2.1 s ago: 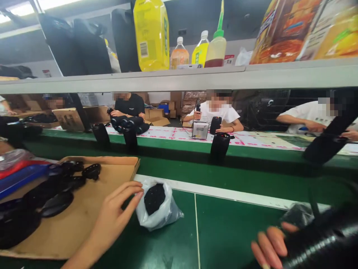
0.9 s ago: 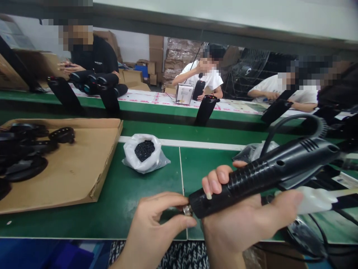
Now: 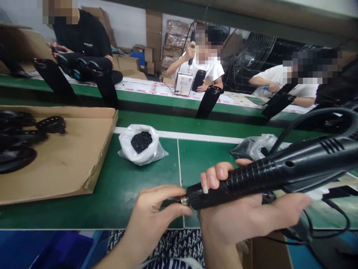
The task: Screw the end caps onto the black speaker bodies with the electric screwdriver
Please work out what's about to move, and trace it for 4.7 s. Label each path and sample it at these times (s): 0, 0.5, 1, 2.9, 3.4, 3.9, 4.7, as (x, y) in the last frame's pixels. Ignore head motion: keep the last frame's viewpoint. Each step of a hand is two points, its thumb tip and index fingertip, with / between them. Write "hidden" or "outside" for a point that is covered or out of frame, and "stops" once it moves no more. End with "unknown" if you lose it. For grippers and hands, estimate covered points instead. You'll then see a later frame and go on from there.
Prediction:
black electric screwdriver: (271, 172) (256, 172) (260, 174) (207, 133) (205, 139) stops
left hand: (191, 206)/(192, 199) (189, 214)/(185, 200) (192, 208)/(190, 202) (141, 134)/(142, 131) (192, 169)/(191, 171) (188, 168)/(190, 174) (187, 167)/(189, 172)
right hand: (320, 197)/(239, 164) (300, 186)/(232, 164) (300, 191)/(233, 168) (217, 124)/(201, 127) (215, 132)/(200, 133) stops

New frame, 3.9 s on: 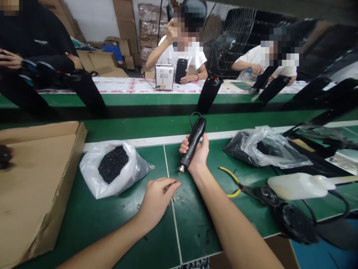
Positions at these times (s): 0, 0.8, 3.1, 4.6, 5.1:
black electric screwdriver: (193, 143) (194, 143) (217, 140) hidden hidden
left hand: (178, 183)/(181, 188) (177, 181)/(180, 186) (172, 193)/(168, 178) (171, 173)/(170, 163) (116, 162)/(121, 166)
right hand: (203, 132)/(185, 136) (205, 133)/(186, 137) (229, 133)/(208, 131) unknown

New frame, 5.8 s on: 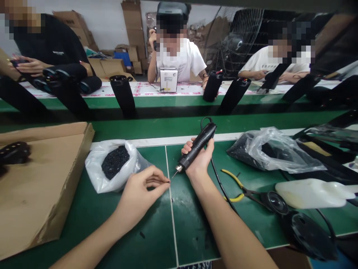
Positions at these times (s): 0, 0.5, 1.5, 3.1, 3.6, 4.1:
black cylindrical speaker body: (123, 95) (123, 95) (123, 95) (123, 95) (123, 95) (147, 87)
left hand: (168, 185)/(165, 184) (172, 181)/(171, 177) (171, 180)/(173, 178) (172, 184)/(172, 171) (145, 97)/(143, 97) (151, 81)/(146, 77)

